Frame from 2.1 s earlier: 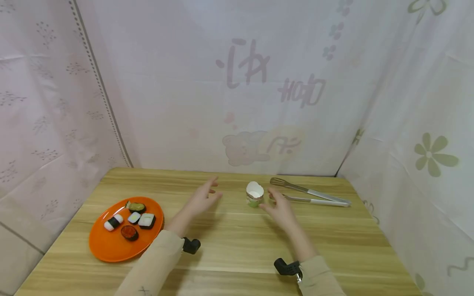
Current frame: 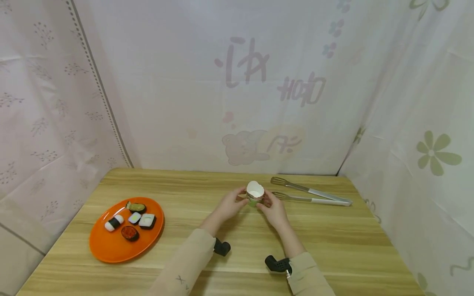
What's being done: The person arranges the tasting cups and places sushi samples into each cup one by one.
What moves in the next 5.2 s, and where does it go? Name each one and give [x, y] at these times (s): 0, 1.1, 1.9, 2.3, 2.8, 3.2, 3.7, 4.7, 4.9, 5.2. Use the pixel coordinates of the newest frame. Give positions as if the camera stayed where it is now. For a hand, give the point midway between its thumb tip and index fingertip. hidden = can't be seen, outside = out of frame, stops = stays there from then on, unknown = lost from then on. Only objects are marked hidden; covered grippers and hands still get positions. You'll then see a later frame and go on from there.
stack of paper cups: [255, 194] [252, 198] [251, 199] [250, 200] [250, 203] [249, 205] [249, 210] [245, 223] stops
pink paper cup: [255, 189] [252, 193] [251, 194] [251, 195] [250, 199] [249, 201] [249, 207] [245, 219] stops
left hand: [257, 193] [257, 196] [255, 198] [255, 199] [255, 202] [253, 205] [253, 209] [246, 215] stops
right hand: [268, 196] [265, 200] [263, 201] [262, 202] [260, 205] [260, 208] [260, 213] [256, 224] stops

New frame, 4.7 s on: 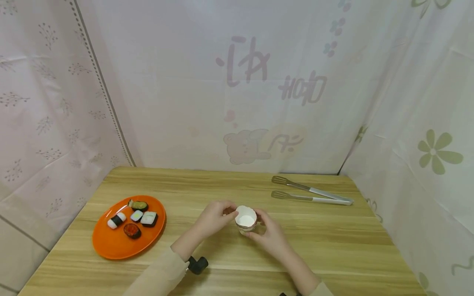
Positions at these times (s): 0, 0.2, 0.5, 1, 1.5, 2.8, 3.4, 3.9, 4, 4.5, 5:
pink paper cup: [246, 217] [245, 217] [244, 217] [242, 219] [242, 218] [232, 208] [220, 202] [210, 198] [209, 197] [200, 196] [195, 195]
left hand: [247, 213] [246, 213] [246, 213] [243, 213] [245, 212] [235, 198] [223, 193] [214, 190] [211, 189] [204, 189] [197, 187]

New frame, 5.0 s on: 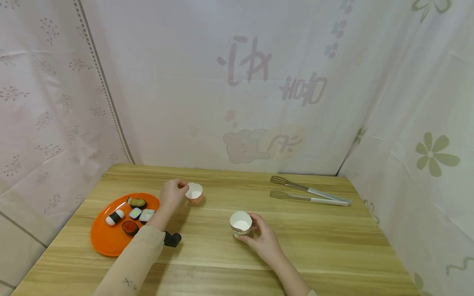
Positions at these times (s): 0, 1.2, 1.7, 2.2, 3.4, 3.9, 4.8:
left hand: [197, 186] [191, 189] [191, 188] [190, 185] [204, 184] [214, 190] [232, 204]

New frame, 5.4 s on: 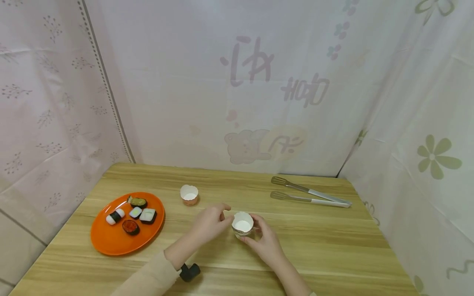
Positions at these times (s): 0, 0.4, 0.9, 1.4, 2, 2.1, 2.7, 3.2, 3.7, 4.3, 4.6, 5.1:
brown patterned paper cup: [243, 222] [243, 223] [242, 223] [241, 225] [240, 226] [240, 226] [239, 225] [239, 223] [237, 220] [233, 215] [229, 209] [221, 204]
left hand: [240, 213] [242, 217] [242, 221] [240, 222] [238, 223] [238, 223] [238, 224] [237, 220] [234, 219] [231, 212] [227, 207] [219, 203]

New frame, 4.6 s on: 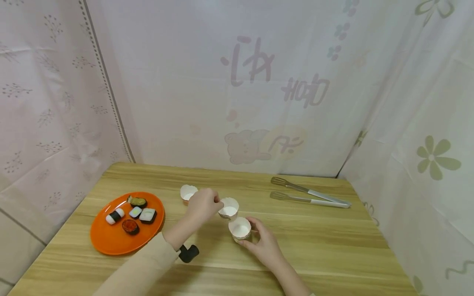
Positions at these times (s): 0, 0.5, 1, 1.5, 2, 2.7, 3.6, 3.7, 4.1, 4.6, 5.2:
brown patterned paper cup: [229, 209] [221, 204] [216, 197] [214, 192] stops
left hand: [227, 207] [219, 203] [213, 196] [213, 192] [211, 191] [210, 193] [211, 191] [211, 190] [212, 190] [222, 194] [235, 203]

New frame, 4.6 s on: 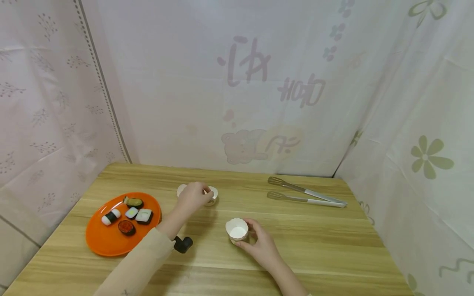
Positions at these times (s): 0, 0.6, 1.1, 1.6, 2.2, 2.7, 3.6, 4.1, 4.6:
left hand: [219, 194] [232, 203] [234, 213] [237, 224] [237, 226] [235, 227] [234, 225] [234, 221] [234, 214]

